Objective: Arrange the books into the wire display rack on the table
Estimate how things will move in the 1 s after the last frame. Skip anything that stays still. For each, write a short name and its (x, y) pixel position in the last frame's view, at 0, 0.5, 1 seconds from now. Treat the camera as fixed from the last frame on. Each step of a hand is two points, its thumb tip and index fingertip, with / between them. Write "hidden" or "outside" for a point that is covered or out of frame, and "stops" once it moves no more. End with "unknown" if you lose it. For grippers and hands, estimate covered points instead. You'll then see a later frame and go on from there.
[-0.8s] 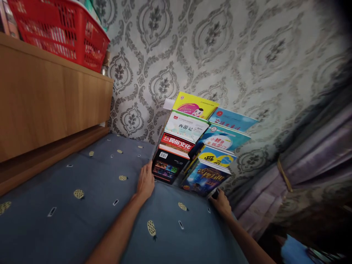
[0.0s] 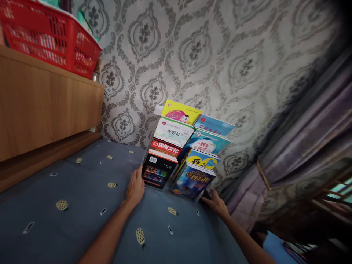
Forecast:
black smartphone: (207, 195) (205, 203) (201, 216)
left hand: (140, 180)/(142, 165) (140, 179)/(142, 166) (170, 195)/(169, 189)

